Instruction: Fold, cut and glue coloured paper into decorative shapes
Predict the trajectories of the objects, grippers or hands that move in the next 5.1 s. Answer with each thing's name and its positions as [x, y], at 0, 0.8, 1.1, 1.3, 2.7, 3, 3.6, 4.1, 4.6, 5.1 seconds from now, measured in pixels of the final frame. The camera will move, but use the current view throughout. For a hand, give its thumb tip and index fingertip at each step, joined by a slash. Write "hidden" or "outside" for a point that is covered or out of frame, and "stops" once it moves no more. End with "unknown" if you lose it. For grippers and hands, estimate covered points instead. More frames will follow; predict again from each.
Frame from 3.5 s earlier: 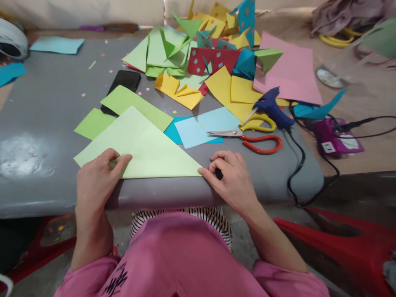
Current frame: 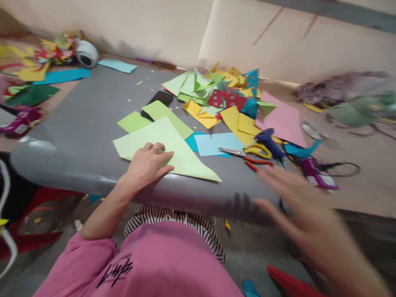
large pale green paper sheet: [164, 148] [165, 149] [162, 147] [167, 147] [167, 138] [168, 147] [168, 147] [168, 147] [169, 148] [162, 149]
left hand: [172, 165]/[172, 154] [155, 193]/[146, 157] [166, 195]/[161, 163] [169, 195]/[167, 166] [160, 202]/[171, 175] [165, 198]/[184, 186] [179, 180]/[172, 136] [159, 170]/[164, 154] [159, 175]/[167, 163] [190, 201]/[194, 174]

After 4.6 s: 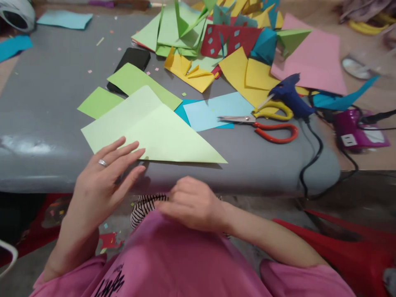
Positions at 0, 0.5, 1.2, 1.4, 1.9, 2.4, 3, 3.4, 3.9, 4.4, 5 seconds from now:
large pale green paper sheet: [148, 129] [144, 131] [150, 129] [150, 128] [149, 129] [149, 127] [144, 131] [135, 155] [145, 66] [178, 107] [199, 94]
left hand: [137, 167]/[145, 150] [185, 187]/[186, 156] [160, 161]/[155, 127] stops
right hand: [161, 216]/[163, 212] [190, 179]/[193, 157] [193, 180]/[195, 160] [193, 179]/[195, 159] [192, 179]/[194, 159] [154, 200]/[161, 162] [187, 191]/[200, 165] [207, 187]/[203, 187] [205, 86]/[201, 52] [248, 94]/[243, 41] [232, 111]/[221, 105]

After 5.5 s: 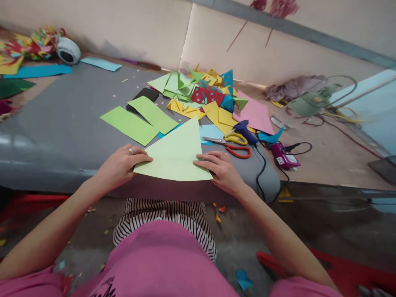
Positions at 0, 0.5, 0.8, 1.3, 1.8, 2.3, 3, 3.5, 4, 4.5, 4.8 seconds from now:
large pale green paper sheet: [177, 155] [179, 143] [175, 141] [175, 140] [175, 142] stops
left hand: [139, 162]/[151, 160] [147, 148]/[137, 153] [147, 144]/[139, 147] [147, 141]/[143, 139] [148, 141]/[140, 139] [149, 142]/[141, 142] [148, 143]/[140, 142] [148, 143]/[139, 143] [146, 143]/[140, 132] [161, 161]/[169, 154] [186, 190]/[184, 160]
right hand: [204, 168]/[193, 163] [197, 154]/[203, 160] [197, 149]/[207, 158] [195, 146]/[203, 156] [195, 151]/[204, 158] [195, 156]/[201, 160] [198, 153]/[207, 162] [197, 161]/[203, 165] [195, 163]/[198, 158] [194, 163]/[183, 162] [194, 164]/[184, 162]

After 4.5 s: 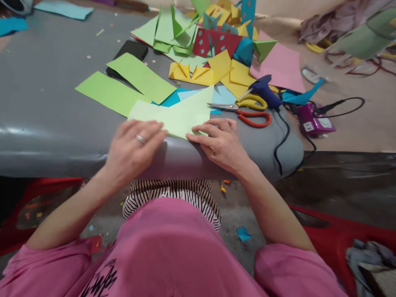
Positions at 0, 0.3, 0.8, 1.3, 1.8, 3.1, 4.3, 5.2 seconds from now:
large pale green paper sheet: [176, 116] [174, 115] [174, 115] [175, 117] [175, 119] [174, 130] [233, 112] [156, 126]
left hand: [157, 137]/[166, 128] [189, 169]/[186, 135] [188, 171]/[180, 134] [158, 161]/[150, 126] [155, 159]/[152, 125] [158, 157]/[159, 141] [120, 109]/[130, 113] [150, 112]/[154, 107]
right hand: [198, 138]/[186, 137] [198, 138]/[186, 137] [198, 138]/[186, 137] [197, 137]/[185, 134] [167, 157]/[172, 137] [196, 157]/[194, 155] [300, 66]/[277, 85] [259, 118]/[246, 109]

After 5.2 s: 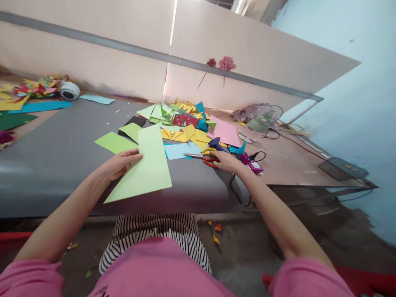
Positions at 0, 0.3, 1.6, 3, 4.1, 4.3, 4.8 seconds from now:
large pale green paper sheet: [147, 165] [147, 164] hidden [125, 170] [115, 182] [109, 180] [106, 181]
scissors with red and yellow handles: [205, 157] [200, 158] [178, 202] hidden [174, 227] [174, 229] [177, 233]
right hand: [215, 162]/[207, 156] [213, 165]/[208, 162] [192, 220]/[166, 218] unknown

